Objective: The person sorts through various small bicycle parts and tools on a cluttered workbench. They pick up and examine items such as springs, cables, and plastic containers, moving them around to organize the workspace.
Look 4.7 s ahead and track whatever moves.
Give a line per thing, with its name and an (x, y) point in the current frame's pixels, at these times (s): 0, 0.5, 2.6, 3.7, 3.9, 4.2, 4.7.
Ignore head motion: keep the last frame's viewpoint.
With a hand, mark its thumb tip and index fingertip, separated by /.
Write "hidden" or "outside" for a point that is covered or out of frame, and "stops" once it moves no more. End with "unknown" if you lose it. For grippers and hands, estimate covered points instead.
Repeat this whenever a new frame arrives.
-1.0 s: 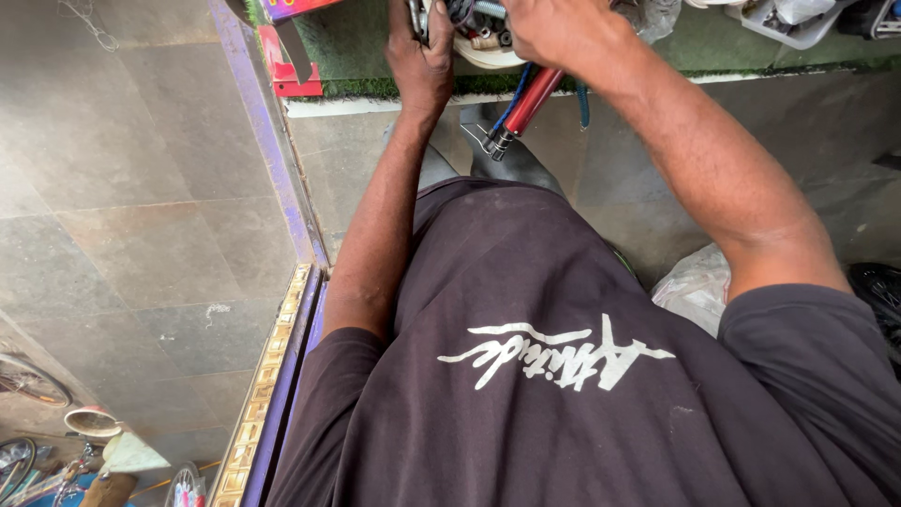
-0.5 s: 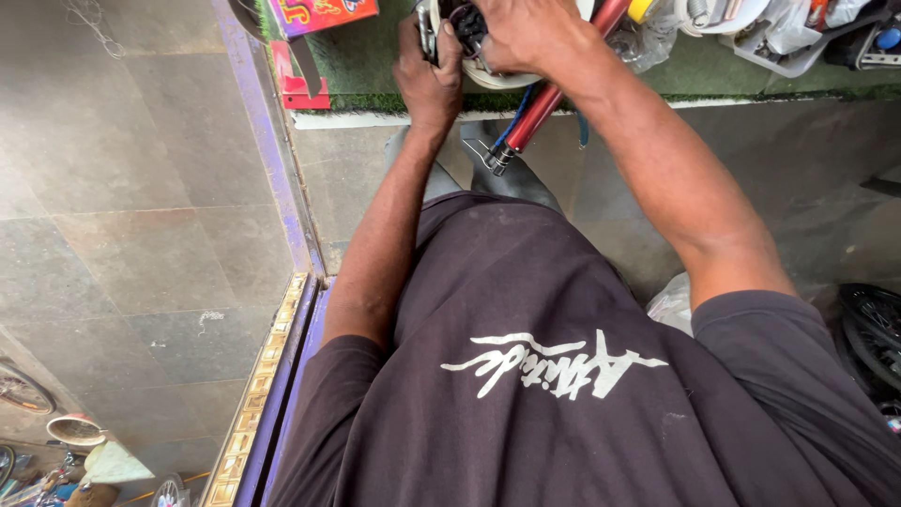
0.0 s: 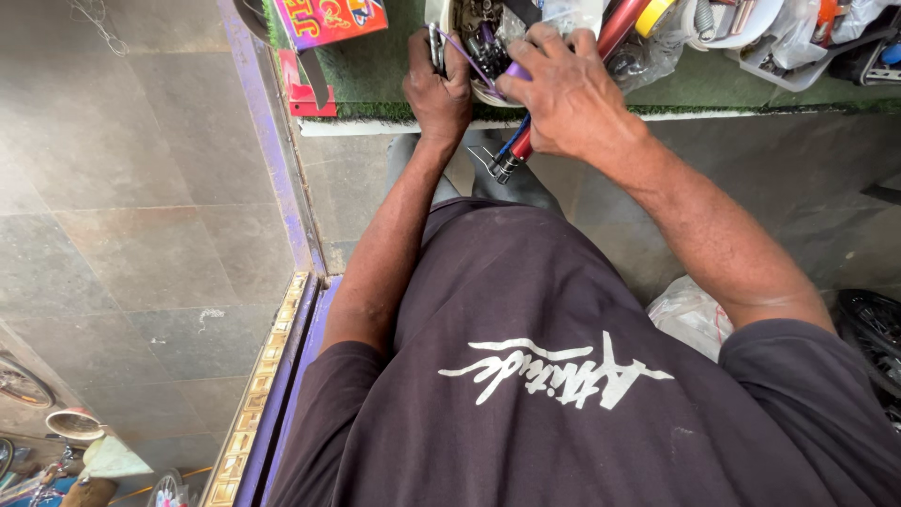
long steel bolt: (436, 51) (441, 51) (440, 48) (444, 53) (438, 49) (434, 54) (457, 87)
purple handle with purple cord: (512, 76) hidden (507, 55) hidden hidden (543, 50) (682, 49)
white plastic tub of small parts: (512, 37) (527, 34) (516, 41) (510, 51) (511, 48) (511, 54) (545, 56)
left hand: (458, 37)/(440, 35) (461, 40)/(443, 29) (457, 39)/(444, 31) (457, 45)/(444, 36) (459, 42)/(443, 34) (456, 42)/(446, 36) (483, 80)/(476, 79)

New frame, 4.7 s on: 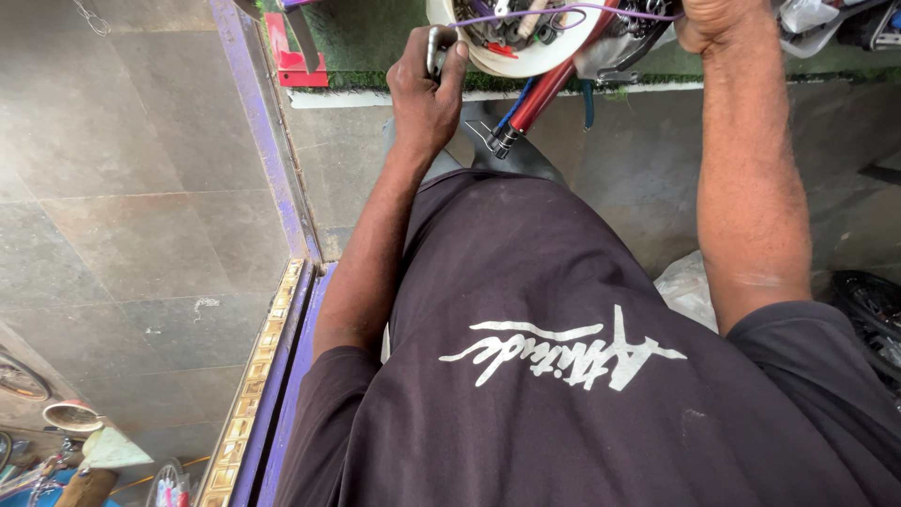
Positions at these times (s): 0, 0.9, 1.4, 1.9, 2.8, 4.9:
long steel bolt: (434, 54) (431, 51) (439, 87) (419, 45) (507, 118) (463, 137)
left hand: (460, 45)/(453, 44) (497, 45)/(475, 38) (497, 38)/(491, 39) (491, 3)/(491, 3) (536, 99)/(545, 71) (513, 126)/(506, 113)

